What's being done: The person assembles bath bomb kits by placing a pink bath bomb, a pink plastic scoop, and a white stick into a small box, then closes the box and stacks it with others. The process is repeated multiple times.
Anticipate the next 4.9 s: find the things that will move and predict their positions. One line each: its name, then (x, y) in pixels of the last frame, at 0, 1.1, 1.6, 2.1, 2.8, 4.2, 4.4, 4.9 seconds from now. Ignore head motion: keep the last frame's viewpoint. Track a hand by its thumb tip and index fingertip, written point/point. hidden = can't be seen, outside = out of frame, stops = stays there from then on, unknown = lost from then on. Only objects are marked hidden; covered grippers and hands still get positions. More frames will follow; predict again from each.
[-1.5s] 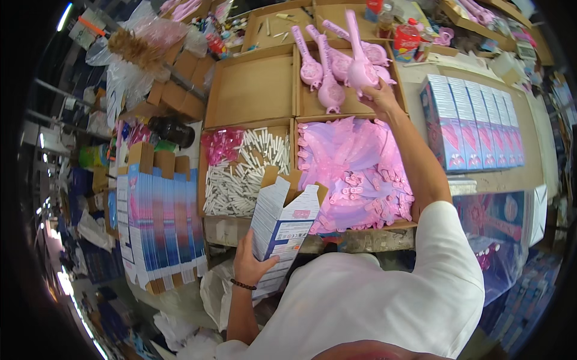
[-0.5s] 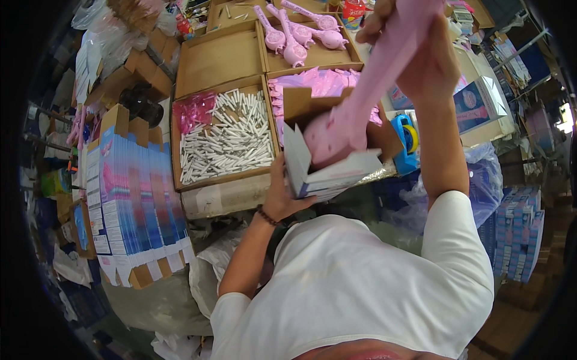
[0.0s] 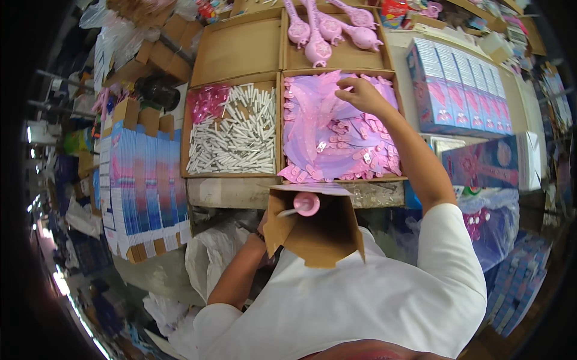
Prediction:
pink toy wand: (307, 204) (306, 217) stops
pink and purple toy wings: hidden hidden (307, 129) (297, 120) (342, 144) (380, 158) (384, 156) (437, 153)
small bagged pink part: hidden hidden hidden hidden hidden (201, 157) (295, 239) (306, 269)
left hand: (303, 219)/(294, 189) (286, 231)/(275, 218) (290, 236)/(280, 224) (272, 225)/(266, 214) (251, 133)/(253, 129) (212, 155)/(189, 127) (291, 241)/(288, 208) (297, 239)/(300, 208)
right hand: (336, 94)/(337, 84) (299, 100)/(296, 94) (308, 167)/(309, 165) (303, 151)/(289, 150) (372, 144)/(376, 139) (395, 165)/(391, 161) (411, 167)/(406, 162) (467, 180)/(469, 167)

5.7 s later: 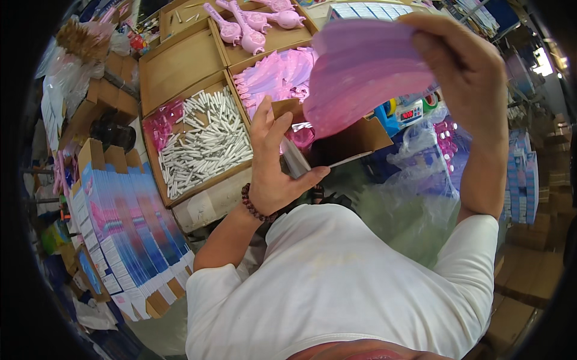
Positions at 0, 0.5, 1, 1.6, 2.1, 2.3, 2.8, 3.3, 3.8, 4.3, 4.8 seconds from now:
blue and pink toy box: (334, 144) (325, 152) (328, 148) (326, 129) (359, 122) (363, 125) (339, 145) (323, 141) (362, 133) (376, 127) (397, 164)
pink toy wand: (301, 136) (308, 136) (313, 139) (323, 136) (344, 121) (348, 126) (322, 142) (338, 135) (351, 128) (369, 130) (381, 168)
pink and purple toy wings: (365, 76) (365, 120) (356, 135) (349, 146) (366, 111) (367, 113) (348, 127) (354, 124) (358, 122) (378, 127) (401, 151)
pink bottle with white cap: hidden hidden hidden hidden hidden hidden hidden hidden hidden (437, 133) (453, 141)
left hand: (326, 170)/(294, 114) (328, 170)/(296, 113) (332, 178)/(303, 123) (335, 168)/(309, 136) (358, 134)/(334, 114) (364, 140)/(339, 124) (339, 163)/(306, 149) (307, 144)/(273, 126) (364, 143)/(340, 121) (387, 153)/(370, 137) (405, 199)/(398, 178)
right hand: (413, 46)/(400, 29) (404, 94)/(389, 85) (353, 144)/(344, 131) (468, 288)/(484, 276) (522, 202)/(532, 193) (528, 201)/(539, 192) (515, 220)/(535, 215) (444, 154)/(445, 143) (434, 129)/(439, 129) (431, 130)/(438, 128) (465, 154)/(451, 122)

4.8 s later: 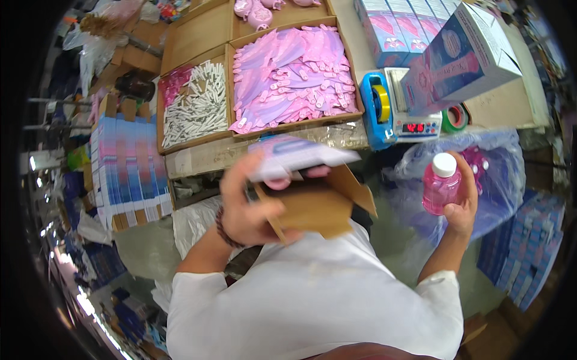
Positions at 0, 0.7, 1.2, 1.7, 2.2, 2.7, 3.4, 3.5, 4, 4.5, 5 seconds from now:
blue and pink toy box: (307, 184) (200, 168) (213, 169) (220, 166) (216, 174) (278, 181) (345, 5) (394, 11) (398, 38) (422, 53) (450, 37)
pink toy wand: (278, 182) (191, 165) hidden hidden hidden hidden hidden hidden hidden hidden hidden
pink bottle with white cap: (441, 184) (216, 162) hidden hidden hidden hidden hidden hidden hidden hidden hidden
blue and pink toy box: (458, 61) (458, 61) (458, 61) (458, 61) (458, 61) (458, 61) (453, 62) (482, 80) (522, 120) (518, 107) (512, 99)
left hand: (299, 231)/(275, 203) (229, 198)/(192, 174) (218, 196)/(198, 168) (218, 187)/(220, 170) (219, 203)/(202, 162) (267, 208)/(268, 138) (369, 80)/(346, 46) (404, 76)/(396, 53) (390, 102)/(394, 75) (398, 113)/(373, 55) (424, 92)/(405, 38)
right hand: (446, 211)/(452, 156) (230, 193)/(221, 130) (252, 179)/(250, 144) (239, 172)/(246, 170) (242, 172)/(242, 146) (276, 163)/(293, 106) (426, 99)/(465, 92) (454, 105)/(480, 103) (496, 134)/(516, 134) (493, 128)/(514, 129) (497, 120)/(513, 122)

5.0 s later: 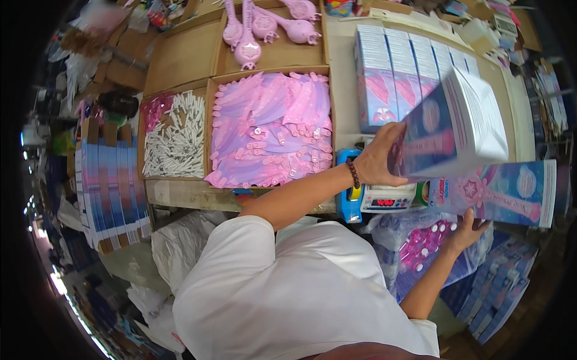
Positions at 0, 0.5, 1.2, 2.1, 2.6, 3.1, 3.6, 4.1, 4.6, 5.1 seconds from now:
blue and pink toy box: (446, 128) (349, 67) (404, 73) (425, 79) stops
blue and pink toy box: (491, 193) (489, 181) (507, 212) (400, 80) (401, 76) (400, 82) stops
row of blue and pink toy boxes: (410, 70) (410, 70) (470, 94) stops
blue and pink toy box: hidden hidden hidden hidden hidden hidden hidden (88, 198) (101, 177) (246, 209)
left hand: (400, 180)/(396, 119) (337, 68)/(332, 65) (405, 75)/(397, 74) (324, 86)/(323, 81) (282, 150)/(286, 144) (267, 212)/(267, 204) (120, 193)/(108, 187) (100, 196)/(91, 191) (85, 213)/(81, 203) (213, 245)/(209, 224)
right hand: (469, 210)/(487, 208) (465, 201)/(484, 199) (489, 225)/(495, 225) (413, 93)/(426, 74) (394, 89)/(411, 77) (405, 92)/(419, 83) (309, 182)/(308, 173) (235, 216)/(236, 209) (227, 217)/(225, 207) (251, 232)/(256, 211)

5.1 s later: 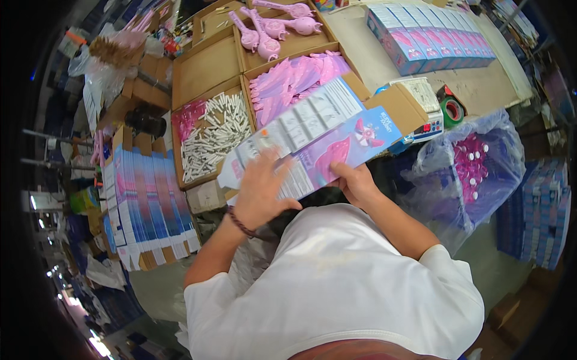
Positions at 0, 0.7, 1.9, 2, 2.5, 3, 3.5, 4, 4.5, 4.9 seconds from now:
blue and pink toy box: (320, 139) (305, 164) (280, 168) (259, 178) (262, 189) (300, 182) (345, 181) (318, 185) (276, 189) (206, 194)
left hand: (292, 193)/(288, 161) (295, 178)/(288, 146) (261, 171)/(262, 124) (248, 156)/(246, 107) (266, 156)/(262, 120) (302, 171)/(292, 122) (342, 199)/(340, 167) (318, 206)/(312, 182) (282, 213)/(266, 194) (166, 212)/(148, 192)
right hand: (330, 162)/(325, 151) (325, 163)/(333, 157) (308, 135)/(297, 107) (300, 144)/(285, 118) (292, 143)/(285, 128) (368, 135)/(367, 123) (401, 136)/(400, 137) (387, 155)/(384, 156) (287, 187)/(302, 199) (263, 203)/(255, 154)

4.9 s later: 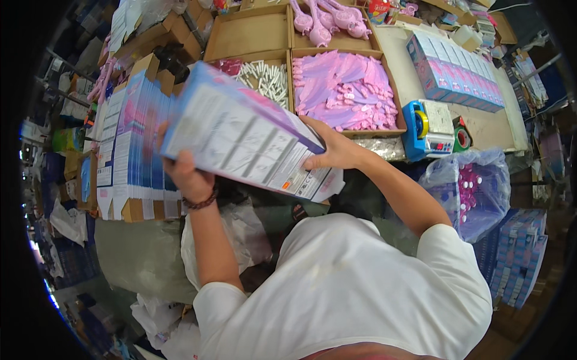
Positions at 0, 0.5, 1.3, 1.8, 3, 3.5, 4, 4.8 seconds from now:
blue and pink toy box: (252, 139) (341, 64) (320, 78) (311, 106) (352, 129) (360, 112) stops
pink toy wand: (338, 15) (338, 15) outside (365, 42) (341, 126) (357, 99) stops
pink and purple toy wings: hidden hidden hidden hidden (356, 96) (352, 94) (399, 103) (372, 134)
left hand: (196, 147)/(178, 121) (305, 157)/(290, 117) (290, 177)/(260, 152) (276, 188)/(256, 153) (301, 174)/(290, 161) (281, 140)/(276, 131) (268, 109)/(271, 106) (264, 106)/(270, 103)
right hand: (304, 168)/(304, 119) (324, 117)/(303, 94) (357, 17)/(349, 19) (397, 0)/(386, 2) (363, 97)/(366, 93) (359, 101)/(359, 93) (415, 118)/(415, 113) (394, 140)/(393, 134)

